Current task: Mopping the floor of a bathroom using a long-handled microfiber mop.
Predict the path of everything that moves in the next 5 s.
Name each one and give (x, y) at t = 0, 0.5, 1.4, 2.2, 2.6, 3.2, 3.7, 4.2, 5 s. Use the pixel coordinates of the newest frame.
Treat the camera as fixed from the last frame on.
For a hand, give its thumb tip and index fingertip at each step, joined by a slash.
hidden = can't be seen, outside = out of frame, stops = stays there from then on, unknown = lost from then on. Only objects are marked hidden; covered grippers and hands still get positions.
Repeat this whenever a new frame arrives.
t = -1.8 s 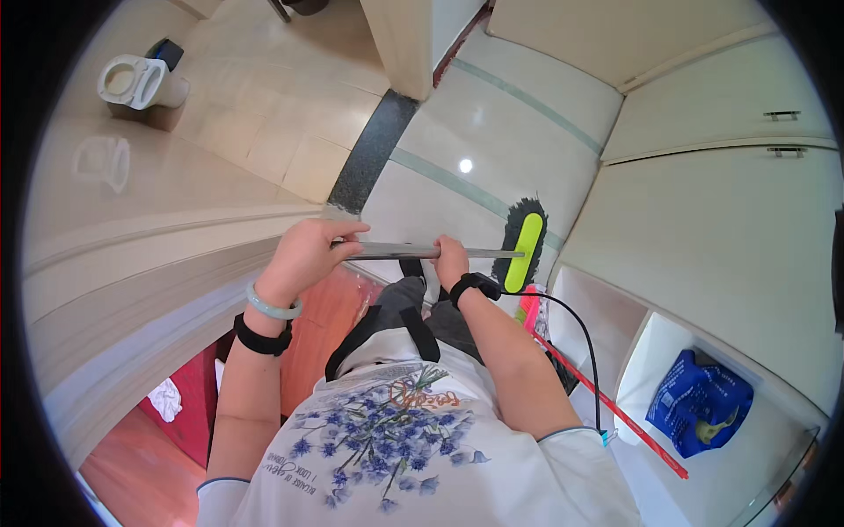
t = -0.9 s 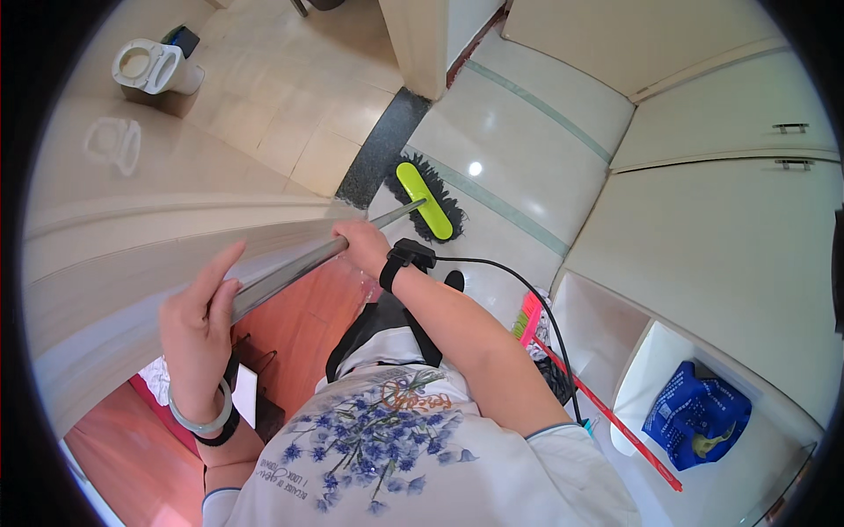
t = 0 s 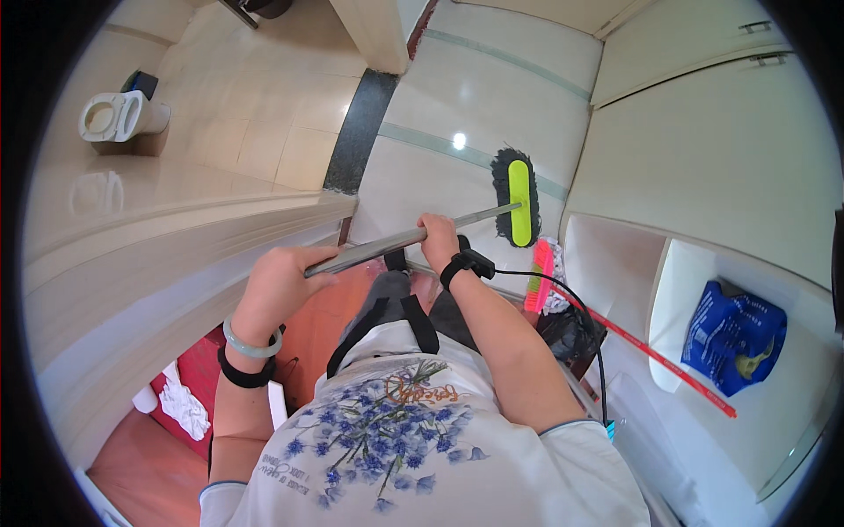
long-handled mop with green head: (518, 204) (405, 214) (492, 274) (327, 209) (335, 115) (450, 81) (412, 188) (403, 275) (383, 182)
left hand: (330, 282)/(332, 252) (205, 305)/(200, 284) (305, 289)/(307, 274) (181, 255)/(177, 227) (210, 274)/(197, 229) (423, 258)/(408, 253) (482, 426)/(465, 429) (553, 465)/(553, 461) (531, 380)/(526, 375)
right hand: (426, 236)/(420, 227) (326, 244)/(320, 242) (407, 277)/(407, 265) (307, 221)/(303, 213) (326, 190)/(316, 185) (451, 173)/(443, 175) (468, 300)/(465, 303) (500, 367)/(500, 370) (471, 280)/(470, 282)

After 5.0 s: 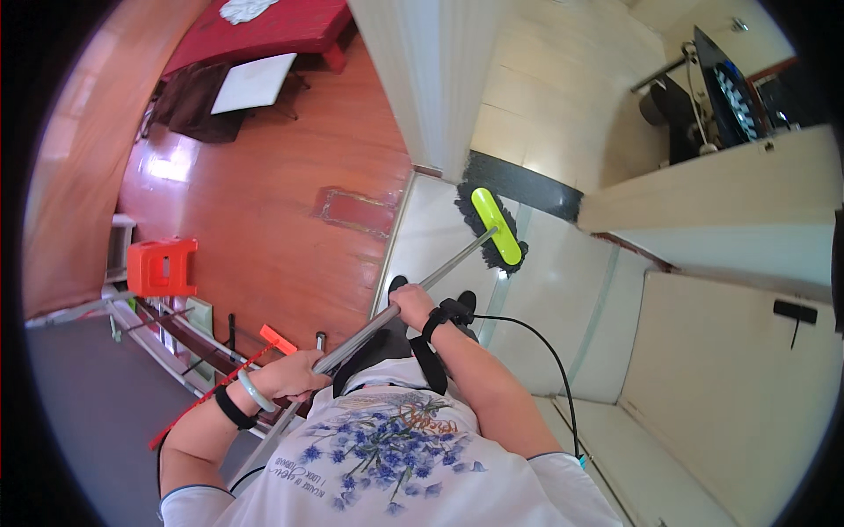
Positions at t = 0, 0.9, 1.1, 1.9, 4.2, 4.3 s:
long-handled mop with green head: (494, 228) (570, 283) (598, 296) (578, 269) (605, 175) (605, 163)
left hand: (328, 383)/(330, 378) (401, 386)/(398, 379) (436, 380)/(429, 373) (453, 294)/(439, 281) (556, 84)/(562, 77) (553, 85)/(563, 77)
right hand: (399, 307)/(396, 306) (456, 331)/(455, 327) (492, 328)/(488, 326) (487, 271)/(485, 260) (507, 149)/(514, 139) (507, 144)/(513, 134)

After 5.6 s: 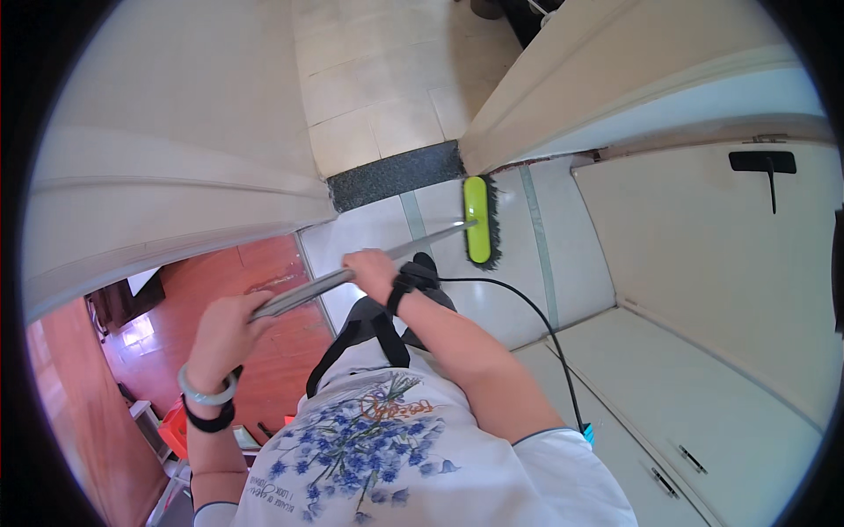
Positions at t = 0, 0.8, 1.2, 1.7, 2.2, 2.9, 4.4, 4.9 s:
long-handled mop with green head: (476, 221) (373, 194) (387, 196) (385, 163) (368, 224) (354, 243) (325, 203) (366, 224)
left hand: (271, 324)/(272, 303) (294, 457)/(284, 434) (362, 436)/(352, 413) (399, 360)/(387, 344) (400, 403)/(390, 386) (421, 418)/(407, 401) (410, 378)/(409, 384) (416, 438)/(415, 438)
right hand: (348, 273)/(350, 271) (321, 348)/(320, 349) (371, 339)/(370, 341) (398, 274)/(396, 273) (399, 309)/(394, 308) (405, 328)/(394, 325) (377, 317)/(379, 321) (392, 377)/(395, 380)

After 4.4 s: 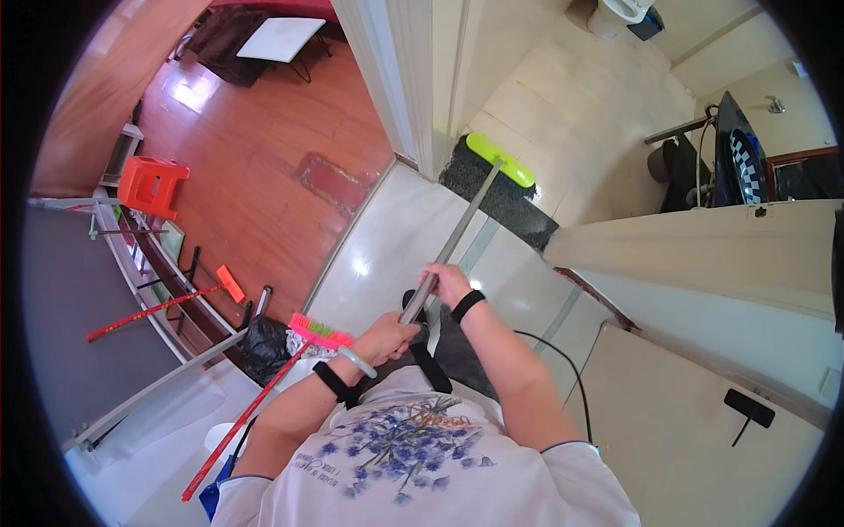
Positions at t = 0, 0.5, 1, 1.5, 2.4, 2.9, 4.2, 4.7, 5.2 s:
long-handled mop with green head: (500, 161) (501, 203) (512, 194) (447, 230) (525, 215) (564, 171) (581, 134) (556, 149) (571, 119)
left hand: (414, 332)/(407, 335) (357, 383)/(353, 382) (376, 350)/(372, 350) (300, 426)/(296, 423) (375, 366)/(372, 364) (460, 323)/(453, 324) (507, 268)/(501, 273) (484, 307)/(479, 313) (516, 236)/(514, 243)
right hand: (425, 268)/(422, 273) (382, 320)/(380, 325) (409, 288)/(405, 292) (330, 362)/(323, 367) (409, 309)/(404, 312) (476, 267)/(471, 271) (497, 239)/(489, 247) (467, 278)/(460, 281) (506, 220)/(498, 229)

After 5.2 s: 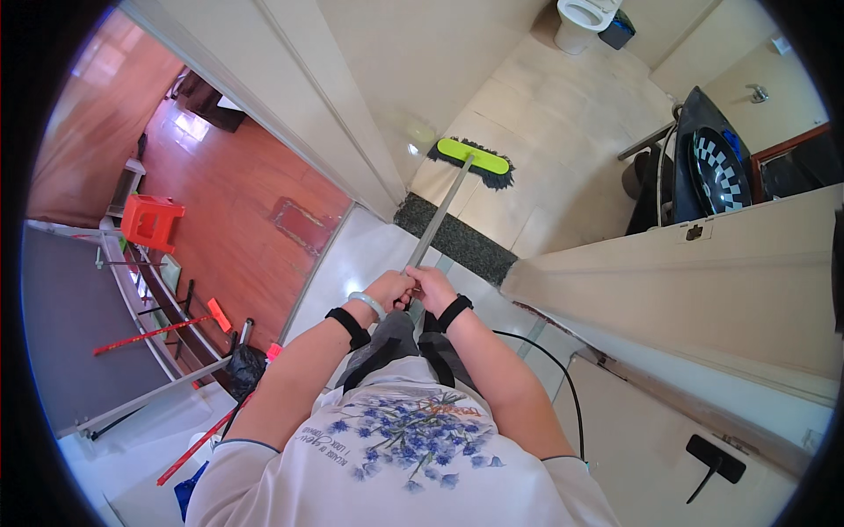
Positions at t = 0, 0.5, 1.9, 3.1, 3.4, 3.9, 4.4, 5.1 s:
long-handled mop with green head: (472, 157) (442, 192) (477, 100) (497, 158) (534, 139) (525, 144) (459, 176) (437, 159)
left hand: (415, 283)/(412, 290) (351, 358)/(347, 364) (411, 210)/(403, 214) (346, 271)/(341, 272) (426, 239)/(417, 242) (413, 254)/(410, 258) (306, 324)/(298, 321) (325, 322)/(326, 326)
right hand: (408, 268)/(402, 276) (346, 342)/(341, 344) (405, 245)/(402, 247) (393, 246)/(388, 238) (445, 229)/(439, 210) (453, 229)/(453, 222) (380, 262)/(378, 266) (368, 257)/(366, 262)

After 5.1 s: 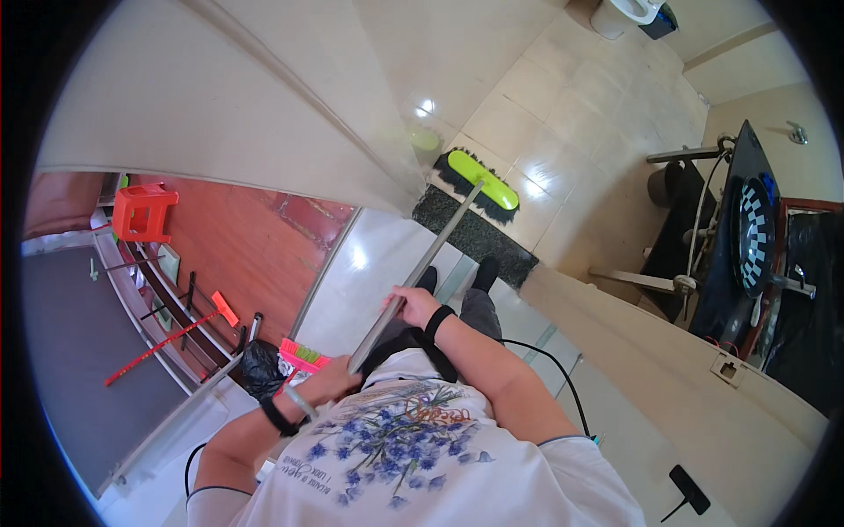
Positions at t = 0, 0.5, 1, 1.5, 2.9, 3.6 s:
long-handled mop with green head: (481, 182) (562, 140) (507, 205) (505, 207) (653, 218) (603, 222)
left hand: (364, 377)/(364, 376) (384, 347)/(380, 342) (380, 377)/(370, 373) (387, 374)/(373, 372) (539, 277)/(529, 279) (430, 294)/(420, 292)
right hand: (398, 286)/(396, 291) (430, 261)/(428, 263) (410, 300)/(405, 303) (416, 297)/(413, 299) (536, 282)/(529, 275) (474, 260)/(461, 262)

